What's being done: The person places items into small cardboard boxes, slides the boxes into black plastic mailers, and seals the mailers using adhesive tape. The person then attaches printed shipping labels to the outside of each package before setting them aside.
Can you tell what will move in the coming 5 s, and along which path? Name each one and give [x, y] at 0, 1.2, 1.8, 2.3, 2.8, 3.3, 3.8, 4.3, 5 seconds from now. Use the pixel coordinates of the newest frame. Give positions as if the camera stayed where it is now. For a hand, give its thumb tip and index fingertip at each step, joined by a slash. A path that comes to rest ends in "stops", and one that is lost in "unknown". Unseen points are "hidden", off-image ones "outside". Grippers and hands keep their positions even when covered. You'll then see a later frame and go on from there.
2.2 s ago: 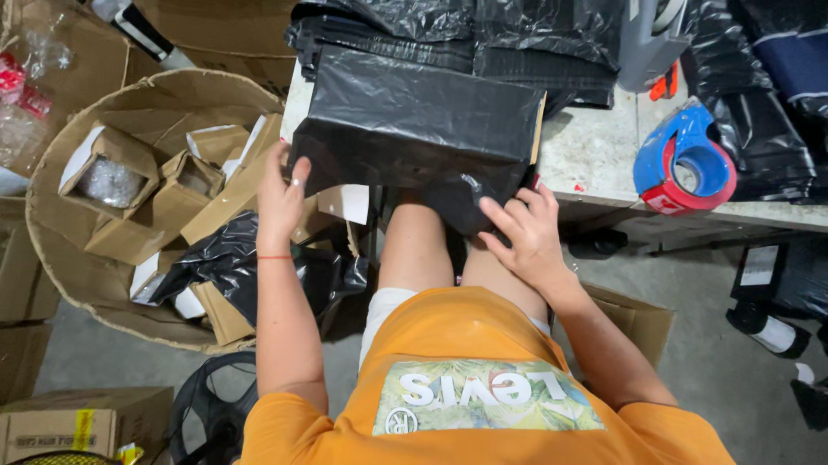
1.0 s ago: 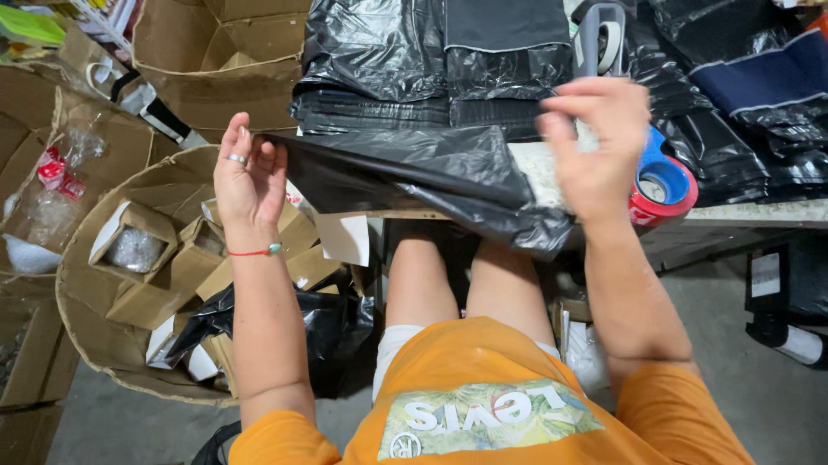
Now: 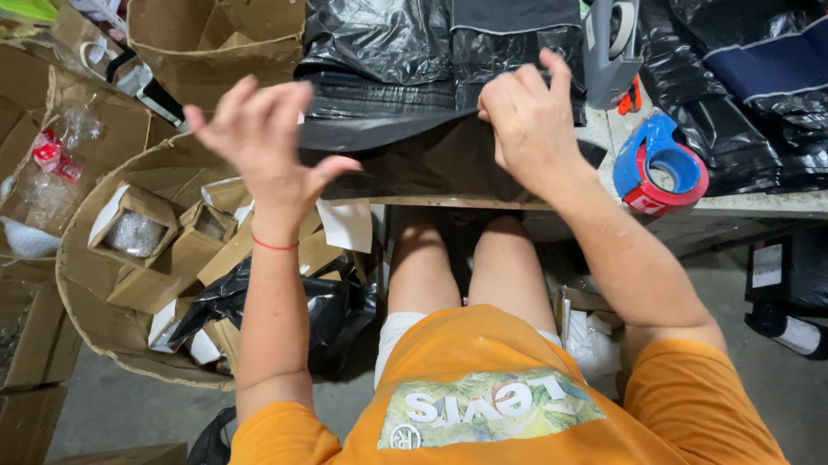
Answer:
cardboard box wrapped in black plastic mailer: [420, 152] [443, 117] [431, 147] [422, 136] [427, 140] [430, 133] [438, 138] [486, 151] [509, 160]
left hand: [341, 144]/[296, 90] [324, 114]/[324, 96] [336, 168]/[325, 165] [329, 109]/[316, 113] [447, 115]/[427, 88] [447, 105]/[426, 91] [447, 108]/[426, 94] [504, 124]/[482, 110] [532, 126]/[509, 113]
right hand: [488, 109]/[489, 108] [593, 104]/[591, 99] [539, 159]/[551, 155] [515, 158]/[525, 172] [555, 133]/[571, 138] [626, 60]/[645, 64] [631, 65]/[630, 71] [622, 95]/[632, 98] [570, 172]/[581, 147]

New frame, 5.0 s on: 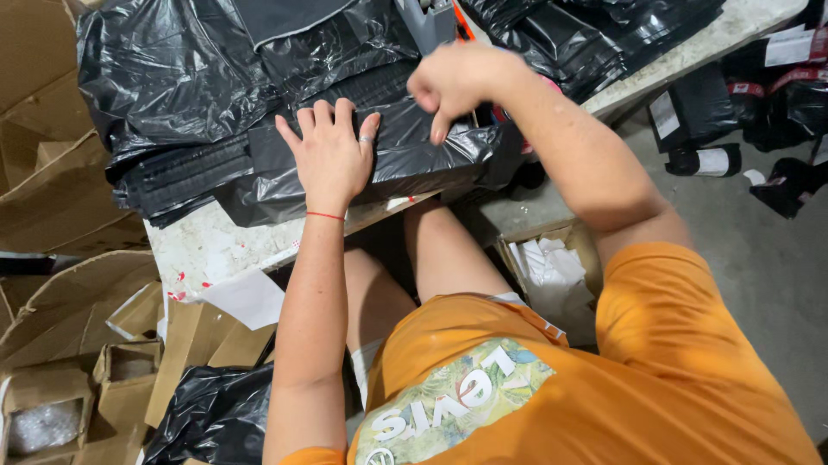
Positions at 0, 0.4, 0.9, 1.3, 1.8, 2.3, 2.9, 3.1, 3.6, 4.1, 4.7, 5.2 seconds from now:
cardboard box wrapped in black plastic mailer: [375, 160] [380, 155] [375, 158] [374, 151] [391, 160] [397, 153] [375, 105] [365, 94] [375, 108] [370, 102] stops
left hand: [376, 117]/[348, 114] [303, 177]/[275, 133] [273, 166]/[259, 125] [270, 157]/[256, 118] [281, 152]/[262, 119] [297, 181]/[263, 160] [344, 145]/[318, 100] [357, 172]/[327, 134] [376, 244]/[362, 220] [398, 180]/[397, 178] [412, 191]/[407, 187] [415, 197]/[414, 181]
right hand: [442, 138]/[439, 107] [460, 8]/outside [448, 3]/[446, 9] [454, 15]/[462, 12] [313, 177]/[283, 151] [390, 119]/[402, 114] [397, 102]/[418, 90] [413, 123]/[413, 102] [454, 179]/[450, 162] [452, 169]/[449, 161] [453, 170]/[452, 165] [459, 176]/[461, 175]

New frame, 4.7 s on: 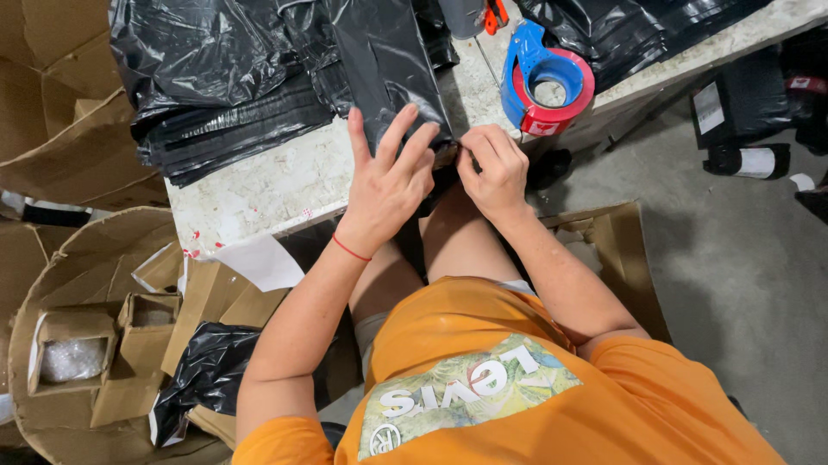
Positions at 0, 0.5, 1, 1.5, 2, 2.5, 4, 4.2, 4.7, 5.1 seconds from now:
cardboard box wrapped in black plastic mailer: [388, 67] [386, 66] [387, 58] [386, 39] [377, 41] [382, 55] [391, 57] [390, 66] [392, 76] [393, 79]
left hand: [422, 164]/[418, 159] [425, 170]/[425, 153] [429, 153]/[433, 155] [426, 156]/[432, 141] [422, 154]/[429, 139] [422, 163]/[431, 145] [421, 167]/[428, 154] [415, 184]/[409, 157] [394, 217]/[386, 199] [372, 208]/[373, 180]
right hand: [466, 146]/[466, 140] [472, 152]/[474, 151] outside outside outside [482, 37]/[482, 56] [444, 144]/[459, 161] [455, 152]/[478, 150] [434, 175]/[416, 152] [437, 178]/[425, 169]

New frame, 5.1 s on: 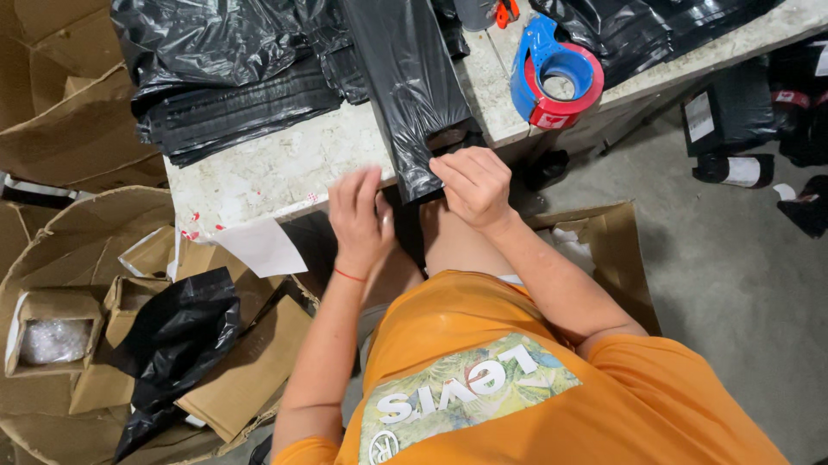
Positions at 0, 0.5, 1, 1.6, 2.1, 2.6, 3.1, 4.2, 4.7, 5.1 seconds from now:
cardboard box wrapped in black plastic mailer: [408, 71] [400, 64] [406, 73] [403, 75] [405, 75] [405, 76] [404, 76] [426, 79] [421, 75] [417, 80]
crumpled black plastic bag: [179, 349] [179, 349] [179, 349] [179, 349] [179, 349] [179, 349] [179, 349] [178, 355] [196, 300] [185, 316]
left hand: [379, 200]/[382, 171] [392, 192]/[415, 164] [392, 193]/[412, 168] [394, 192]/[411, 168] [396, 196]/[414, 167] [398, 197]/[413, 166] [392, 184]/[414, 162] [198, 275]/[183, 273] [294, 244]/[286, 233] [249, 280]/[236, 273]
right hand: [446, 171]/[435, 162] [441, 208]/[427, 194] [450, 185]/[447, 168] [436, 199]/[445, 198] [439, 182]/[441, 178] [452, 168]/[454, 159] [446, 170]/[446, 168] [460, 175]/[465, 159] [454, 173]/[456, 162] [449, 178]/[458, 166]

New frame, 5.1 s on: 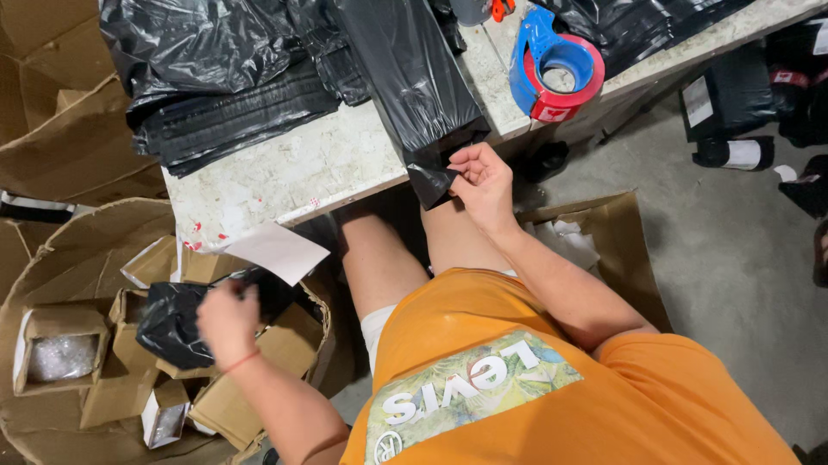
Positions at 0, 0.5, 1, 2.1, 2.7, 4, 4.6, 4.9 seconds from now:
cardboard box wrapped in black plastic mailer: [411, 75] [405, 72] [402, 76] [404, 83] [404, 78] [354, 86] [310, 182] [299, 116]
left hand: [251, 282]/[237, 275] [417, 212]/[432, 156] [409, 191]/[436, 164] [420, 193]/[438, 166] [445, 194]/[434, 174] [352, 194]/[345, 196] [208, 166]/[196, 157] [215, 71]/[193, 44]
right hand: [447, 173]/[455, 161] [466, 176]/[469, 174] [469, 177]/[494, 149] [491, 182]/[489, 181] [690, 169]/[696, 169] [433, 181]/[438, 172] [345, 72]/[383, 98] outside/[349, 8]

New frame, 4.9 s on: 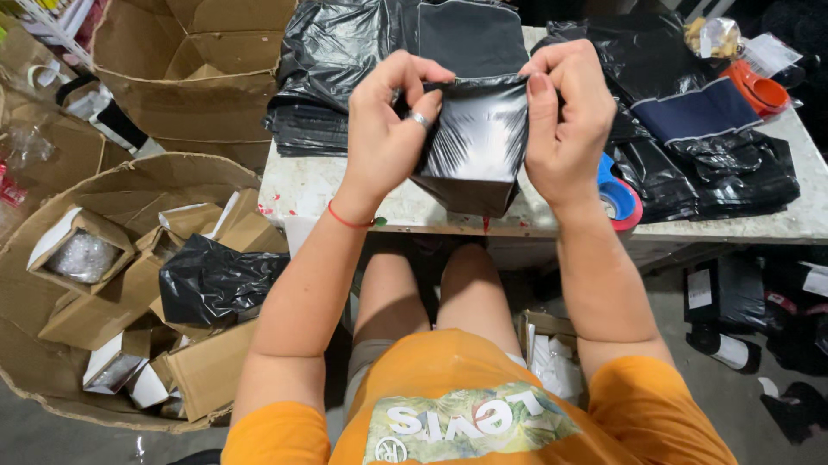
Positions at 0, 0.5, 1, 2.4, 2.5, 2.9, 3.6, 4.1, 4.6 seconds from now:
cardboard box wrapped in black plastic mailer: [472, 142] [475, 136] [453, 125] [487, 116] [495, 120] [483, 157] [486, 164] [489, 166] [498, 89]
blue tape dispenser with red tape: [618, 198] [618, 198] [618, 198] [629, 188] [619, 186] [607, 202] [626, 188] [663, 173] [706, 193]
left hand: [432, 98]/[438, 79] [434, 106]/[452, 66] [401, 119]/[414, 119] [502, 15]/[500, 17] [521, 14]/[520, 18] [600, 52]/[581, 31] [548, 94]/[567, 57] [581, 91]/[570, 77] [621, 102]/[621, 71]
right hand: [539, 73]/[541, 97] [540, 67]/[529, 79] [522, 143]/[508, 104] [557, 189]/[588, 163] [564, 210]/[598, 178] [569, 223]/[587, 186] [675, 194]/[682, 159] [749, 183]/[695, 175] [808, 242]/[771, 179]

